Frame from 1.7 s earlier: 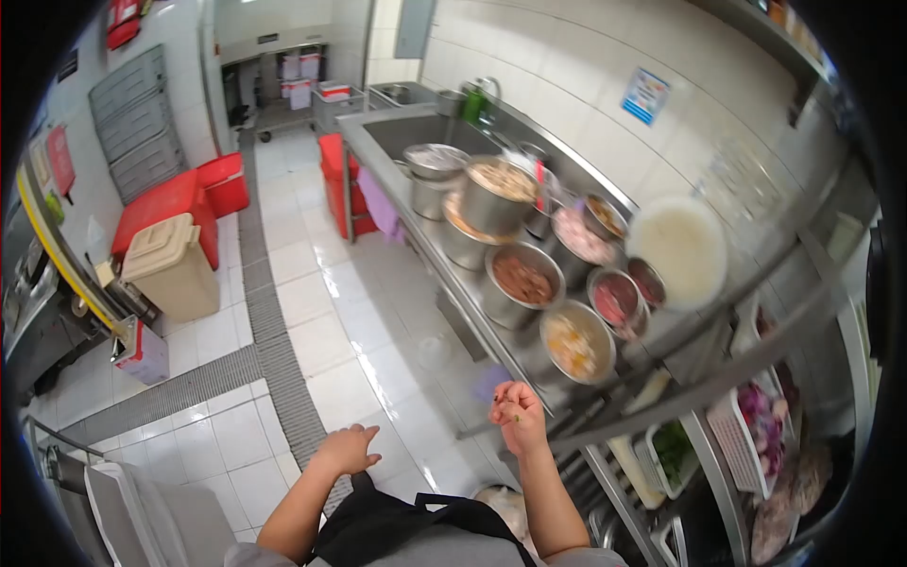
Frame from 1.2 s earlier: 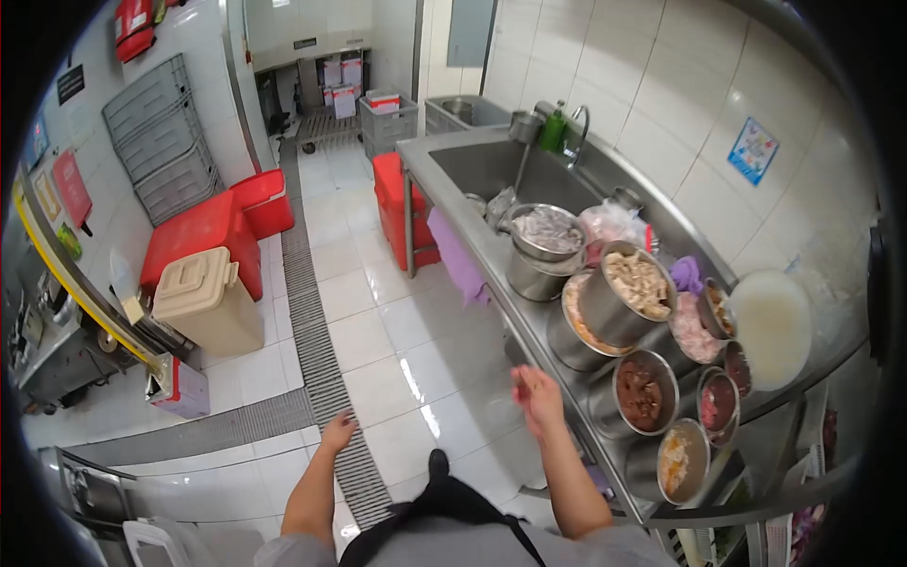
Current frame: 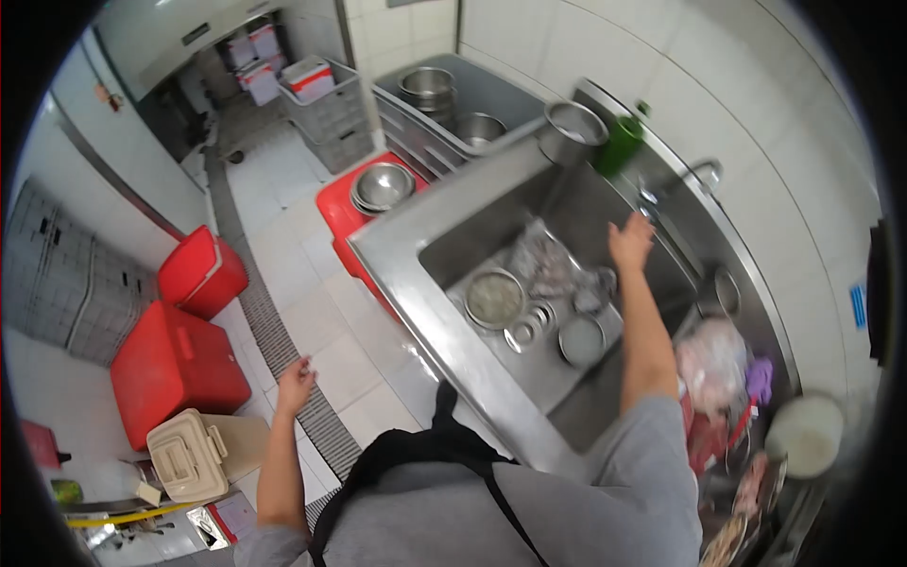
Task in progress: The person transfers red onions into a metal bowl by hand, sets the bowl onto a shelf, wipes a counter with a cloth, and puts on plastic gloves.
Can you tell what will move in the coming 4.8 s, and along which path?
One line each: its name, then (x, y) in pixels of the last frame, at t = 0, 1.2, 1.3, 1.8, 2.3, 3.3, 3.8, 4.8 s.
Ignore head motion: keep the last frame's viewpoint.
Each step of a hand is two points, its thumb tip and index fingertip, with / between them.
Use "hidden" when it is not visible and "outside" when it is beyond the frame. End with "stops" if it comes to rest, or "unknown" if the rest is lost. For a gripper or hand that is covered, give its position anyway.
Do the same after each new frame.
metal bowl: (384, 186) (387, 172) (384, 171) (399, 136) (441, 118) outside outside hidden
left hand: (312, 372)/(307, 359) (360, 175)/(351, 176) (355, 169)/(345, 170) (352, 148)/(351, 149) (390, 127)/(390, 130) outside outside unknown
right hand: (612, 227)/(640, 213) (626, 248)/(627, 254) (628, 252)/(630, 258) (629, 181)/(633, 182) (587, 277)/(587, 280) outside outside unknown

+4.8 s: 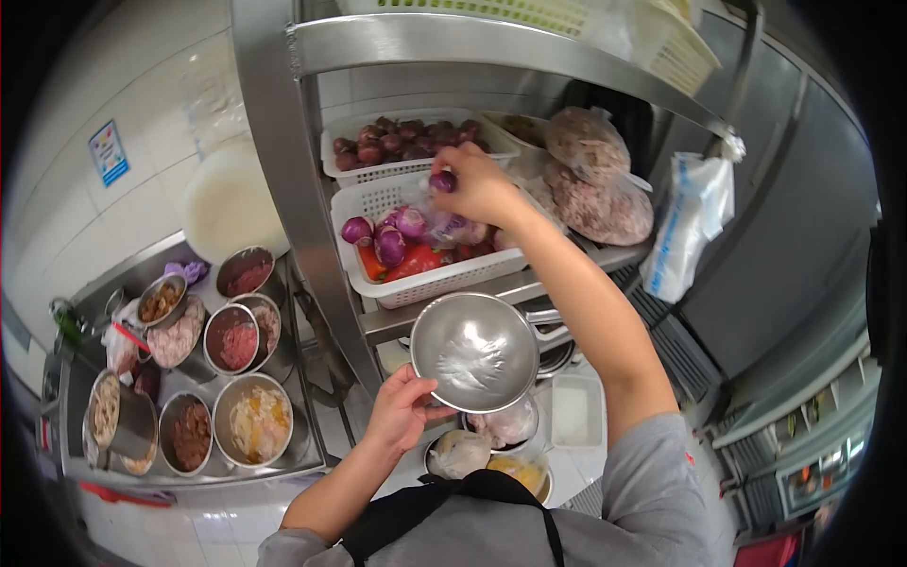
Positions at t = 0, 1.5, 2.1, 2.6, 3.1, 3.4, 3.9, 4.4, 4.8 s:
metal bowl: (475, 353) (446, 349) (442, 357) (455, 371) (466, 368) (497, 345) (504, 325) (496, 342) (488, 344)
peeled red onion: (444, 181) hidden (424, 349) (431, 357) (442, 356) (471, 335) (477, 317) (468, 336) (460, 335)
peeled red onion: (410, 221) (430, 303) (457, 346) (464, 359) (472, 353) (501, 330) (508, 313) (499, 321) hidden
peeled red onion: (390, 245) (390, 245) (383, 222) (481, 383) (492, 382) (522, 362) (529, 342) (520, 356) (514, 356)
peeled red onion: (357, 231) (357, 231) (363, 222) (442, 393) (455, 389) (485, 363) (496, 345) (489, 360) (480, 357)
peeled red onion: hidden (385, 219) (384, 225) (384, 229) (499, 347) (531, 328) (537, 308) (527, 322) (521, 322)
peeled red onion: hidden (506, 216) (506, 216) (506, 216) (506, 216) (506, 216) (506, 216) (510, 227) (496, 269)
peeled red onion: hidden hidden hidden hidden (505, 213) (499, 220) (513, 185) (495, 338) (488, 339)
left hand: (434, 382)/(435, 374) (412, 382)/(408, 381) (411, 389)/(405, 391) (425, 401)/(418, 401) (433, 402)/(433, 389) (459, 375)/(462, 362) (467, 357)/(470, 342) (461, 370)/(465, 354) (449, 377)/(454, 358)
right hand: (442, 200)/(440, 169) (451, 290)/(418, 280) (385, 238)/(362, 208) (398, 242)/(377, 216) (504, 223)/(500, 189) (495, 250)/(492, 208) (503, 198)/(511, 186) (502, 248)/(500, 224) (495, 295)/(489, 271)

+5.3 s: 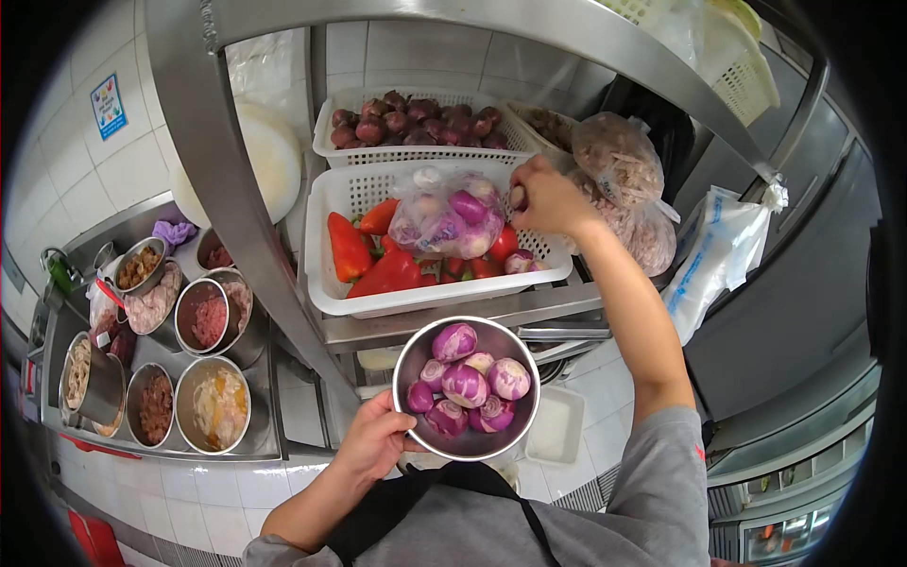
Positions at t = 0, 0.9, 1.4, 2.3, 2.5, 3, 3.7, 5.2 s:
metal bowl: (465, 387) (479, 367) (466, 378) (478, 366) (474, 368) (444, 391) (472, 178) (488, 192)
peeled red onion: (434, 374) (448, 362) hidden hidden hidden hidden hidden hidden
peeled red onion: (492, 412) (506, 389) (493, 398) (506, 389) (501, 390) (478, 418) hidden hidden
peeled red onion: (446, 417) (462, 398) (449, 408) (463, 399) (458, 401) (438, 430) hidden hidden
peeled red onion: (509, 378) (521, 352) (506, 365) (521, 354) (514, 356) (488, 381) hidden hidden
peeled red onion: (455, 342) (457, 326) (448, 336) (462, 328) (455, 330) (421, 350) hidden hidden
peeled red onion: (465, 384) (478, 362) (467, 372) (477, 360) (474, 362) (450, 380) hidden hidden
peeled red onion: (519, 197) (496, 314) (484, 331) (493, 319) (491, 326) (462, 335) hidden hidden
peeled red onion: (469, 207) (468, 201) (435, 381) (441, 360) (438, 361) (409, 384) hidden hidden
peeled red onion: (520, 262) (520, 262) (515, 256) (504, 242) (495, 288) hidden hidden hidden
left hand: (410, 421)/(420, 397) (424, 400)/(437, 370) (416, 406)/(426, 384) (426, 396)/(436, 368) (425, 398)/(437, 373) (396, 425)/(406, 392) (411, 378)/(432, 358) (403, 535)/(407, 546)
right hand: (521, 217)/(516, 180) (456, 213)/(456, 193) (507, 274)/(522, 246) (490, 251)/(495, 248) (470, 309)/(471, 285) (485, 457)/(462, 400) (494, 228)/(521, 203) (555, 499)/(557, 496)

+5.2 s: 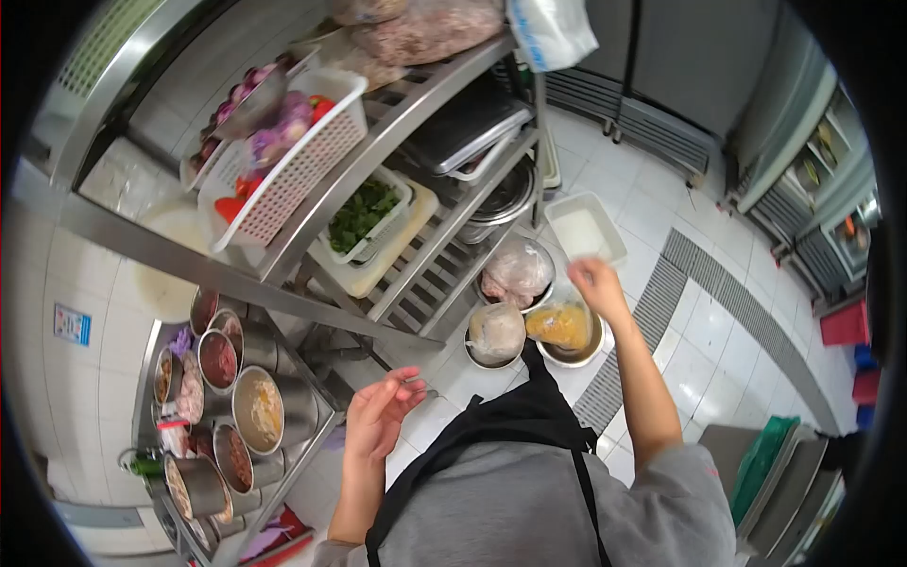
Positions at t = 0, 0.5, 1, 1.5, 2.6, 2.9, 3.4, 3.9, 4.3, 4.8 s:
left hand: (391, 384)/(406, 395) (554, 368)/(557, 376) (732, 289)/(735, 300) (795, 215)/(796, 221) unknown
right hand: (571, 272)/(573, 269) (629, 442)/(626, 450) (698, 425)/(695, 432) (746, 369)/(745, 375) (829, 315)/(827, 319) unknown

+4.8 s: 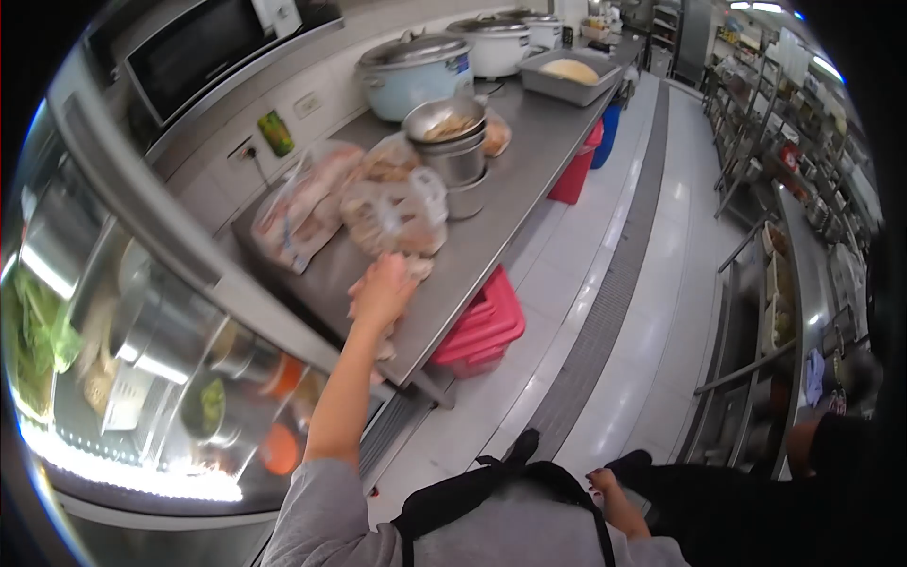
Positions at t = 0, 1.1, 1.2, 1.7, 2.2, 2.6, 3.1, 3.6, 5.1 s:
pink cloth: (380, 295) (473, 231) (541, 207) (661, 182) (656, 153) (649, 85) (645, 72) (657, 64) (627, 43)
beige cloth: (411, 269) (508, 226) (569, 202) (676, 175) (654, 152) (655, 91) (650, 76) (650, 67) (614, 44)
left hand: (410, 284)/(386, 257) (492, 216)/(481, 206) (561, 194)/(551, 184) (636, 161)/(640, 168) (656, 127)/(658, 132) (657, 82)/(651, 74) (644, 60)/(646, 63) (648, 54)/(648, 56) (620, 43)/(620, 45)
right hand: (586, 476)/(587, 478) (614, 272)/(611, 278) (608, 215)/(598, 221) (672, 153)/(665, 161) (670, 146)/(667, 140) (720, 228)/(719, 228) (687, 112)/(687, 116) (668, 61)/(666, 61) (627, 38)/(625, 37)

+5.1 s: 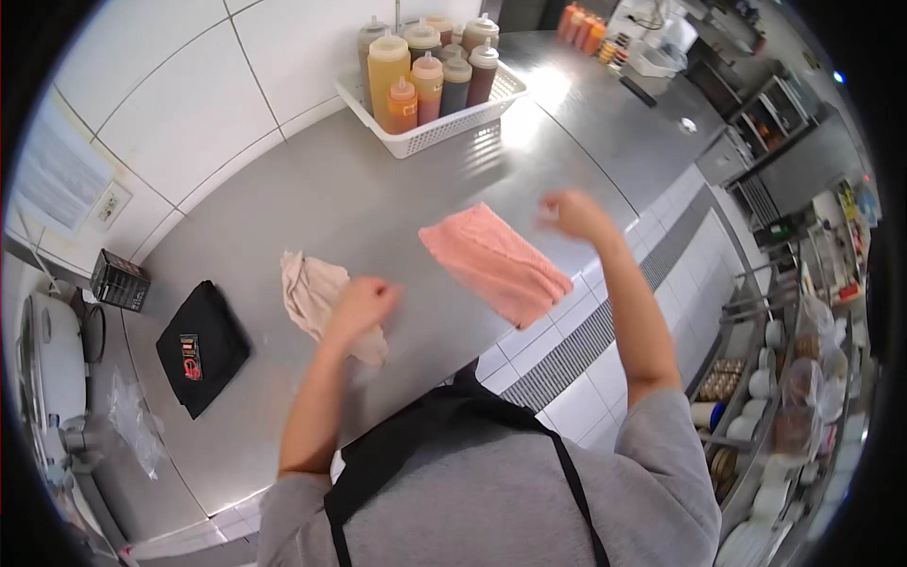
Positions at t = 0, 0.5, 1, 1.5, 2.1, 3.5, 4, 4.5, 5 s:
pink cloth: (496, 264) (539, 235) (504, 113) (476, 112) (462, 125) stops
beige cloth: (323, 301) (323, 301) (323, 301) (323, 301) (312, 282) (192, 460) (93, 378) (97, 327) (76, 294)
left hand: (397, 290)/(389, 301) (477, 228)/(472, 238) (438, 97)/(429, 83) (414, 87)/(406, 78) (365, 271)/(330, 254) outside/(232, 565) (113, 485)/(108, 475) (98, 354)/(93, 347) (99, 368)/(99, 362)
right hand: (541, 216)/(543, 203) (579, 171)/(569, 172) (573, 85)/(563, 72) (519, 60)/(516, 55) (477, 135)/(474, 116) (209, 477)/(196, 472) (93, 375)/(89, 367) (103, 338)/(99, 331) (79, 302)/(78, 296)

